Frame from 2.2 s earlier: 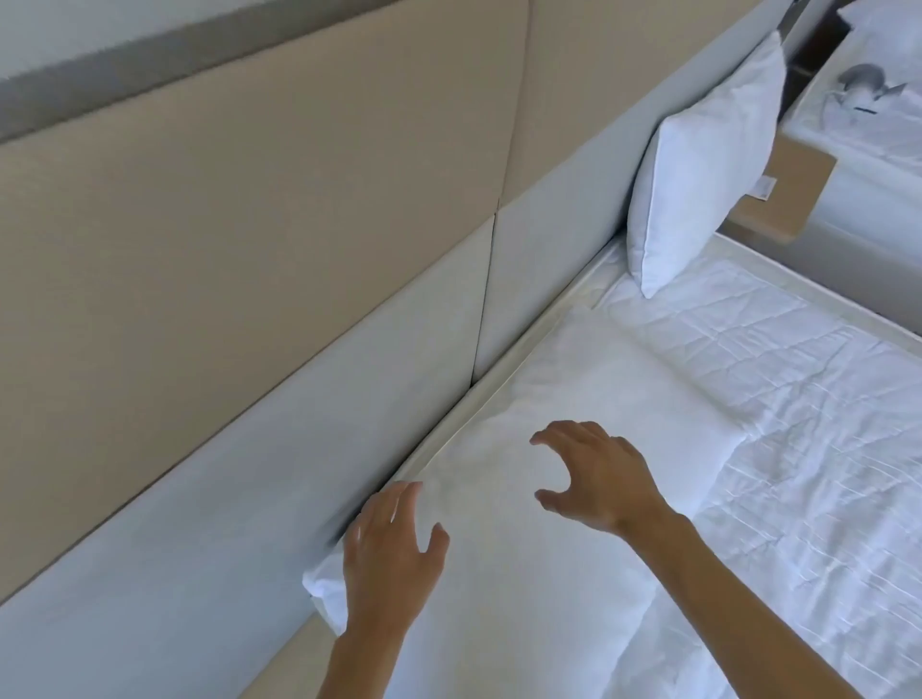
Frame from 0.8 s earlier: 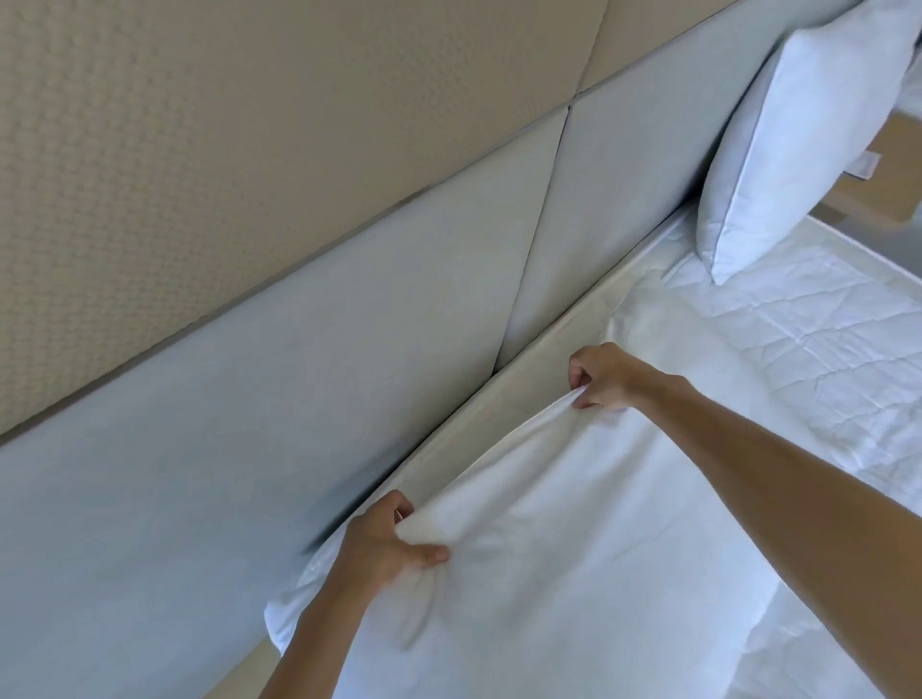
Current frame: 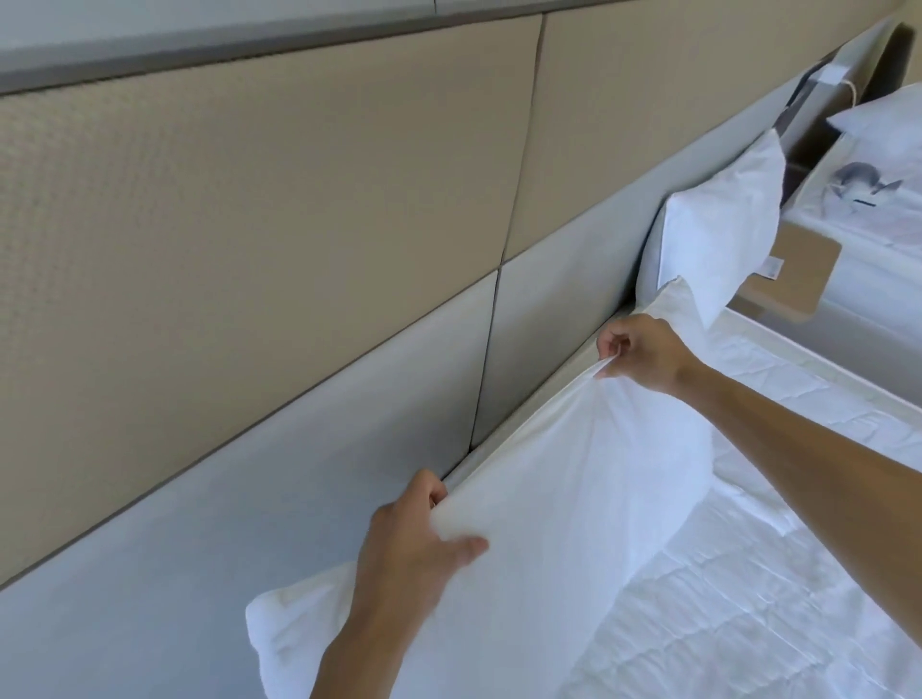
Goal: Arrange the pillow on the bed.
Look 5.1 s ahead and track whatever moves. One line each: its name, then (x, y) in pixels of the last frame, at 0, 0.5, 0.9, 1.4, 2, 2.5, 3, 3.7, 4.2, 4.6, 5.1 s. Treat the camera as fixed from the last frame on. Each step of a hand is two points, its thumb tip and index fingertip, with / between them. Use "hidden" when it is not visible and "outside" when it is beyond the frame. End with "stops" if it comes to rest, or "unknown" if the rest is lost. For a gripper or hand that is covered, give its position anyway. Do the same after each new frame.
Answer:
large white pillow: (526, 519) (462, 468) (455, 456) (444, 477) (447, 501) (413, 528) (416, 536) (437, 500) (425, 511) (432, 500) (434, 504)
left hand: (486, 540)/(443, 517) (414, 469)/(373, 453) (412, 469)/(371, 459) (326, 515)/(308, 511) (248, 626)/(214, 590) (99, 626)/(106, 628) (151, 614)/(135, 615) (135, 572)/(124, 603) (147, 569)/(142, 567) (149, 573)/(149, 582) (157, 570)/(150, 579)
right hand: (603, 383)/(613, 366) (539, 328)/(546, 314) (537, 315)/(542, 303) (493, 391)/(478, 361) (390, 459)/(393, 431) (288, 493)/(285, 505) (220, 551)/(186, 571) (251, 640)/(260, 664) outside outside outside

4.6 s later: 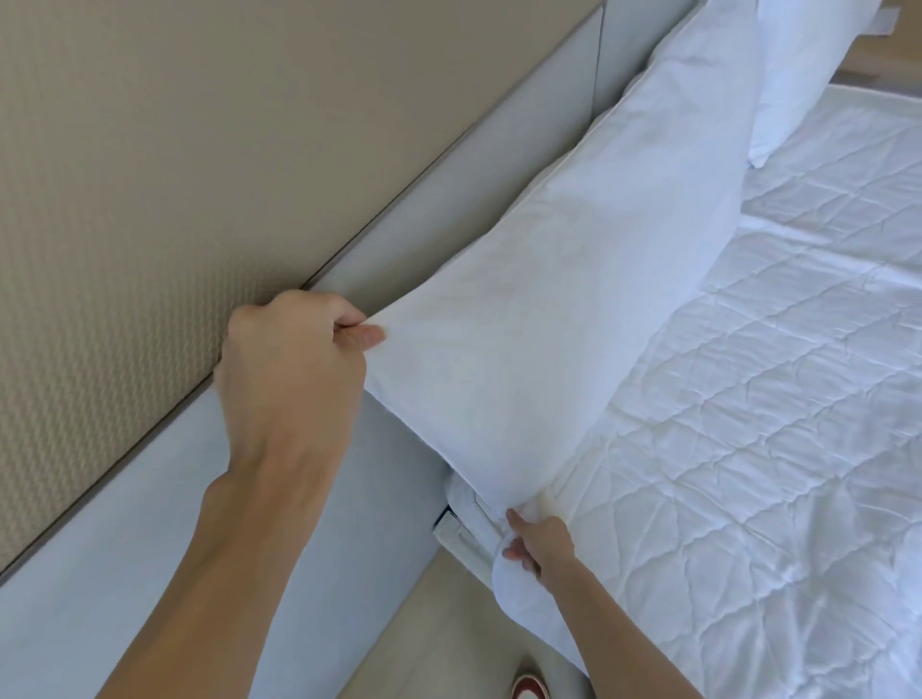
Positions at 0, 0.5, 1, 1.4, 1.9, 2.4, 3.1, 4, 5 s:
large white pillow: (583, 267) (584, 272) (580, 272) (588, 256) (614, 248) (583, 258) (566, 260) (631, 224) (652, 204)
left hand: (376, 313)/(377, 323) (379, 316)/(375, 327) (362, 309)/(368, 316) (373, 317)/(372, 331) (358, 331)/(368, 358) (349, 342)/(363, 349) (355, 357)/(359, 356) (516, 189)/(489, 197) (599, 120)/(602, 131)
right hand: (511, 510)/(516, 546) (487, 518)/(491, 512) (505, 538)/(508, 529) (510, 544)/(501, 549) (502, 264)/(479, 225) (497, 239)/(484, 247) (541, 195)/(539, 199) (600, 137)/(601, 125) (666, 35)/(674, 35)

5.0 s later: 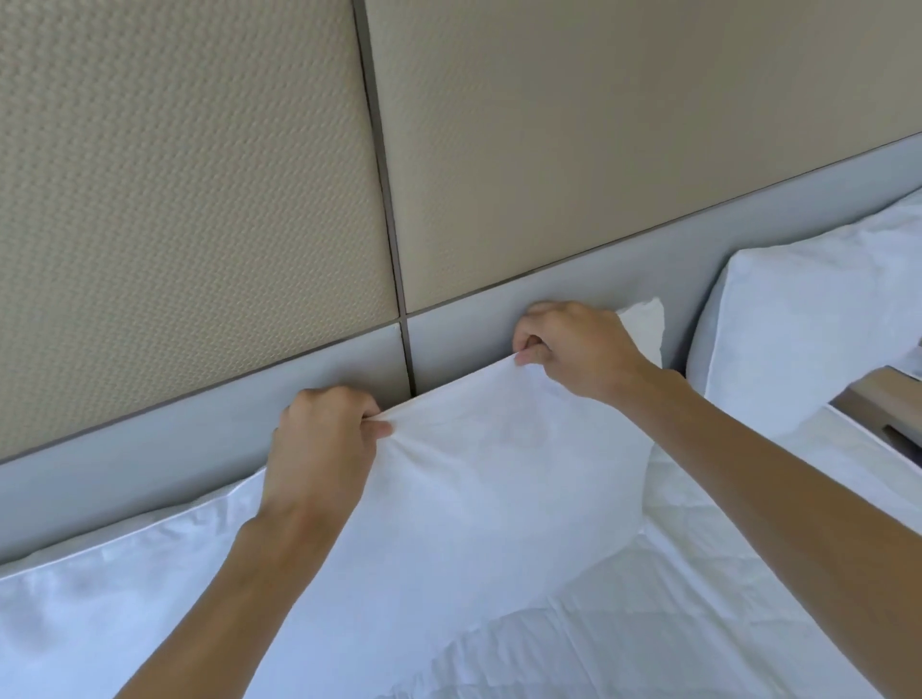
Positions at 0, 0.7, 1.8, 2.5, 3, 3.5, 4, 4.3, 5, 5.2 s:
large white pillow: (389, 548) (410, 525) (463, 458) (447, 449) (437, 467) (438, 472) (504, 401) stops
white pillow with tag: (814, 317) (814, 317) (814, 317) (814, 317) (814, 317) (814, 317) (814, 317) (805, 328) (798, 330) (793, 330)
left hand: (380, 420)/(368, 438) (444, 389)/(421, 408) (661, 326)/(647, 315) (678, 283)/(642, 283) (671, 289)/(649, 291) (666, 282)/(642, 284) (755, 250)/(704, 274) (754, 263)/(709, 271) (749, 262)/(718, 263) (747, 254)/(720, 242)
right hand: (528, 347)/(530, 354) (650, 303)/(638, 307) (646, 389)/(636, 376) (629, 510)/(639, 517) (648, 523)/(637, 524) (655, 517)/(646, 518) (720, 490)/(706, 483) (717, 470)/(709, 471) (700, 458)/(704, 475) (697, 462)/(702, 478)

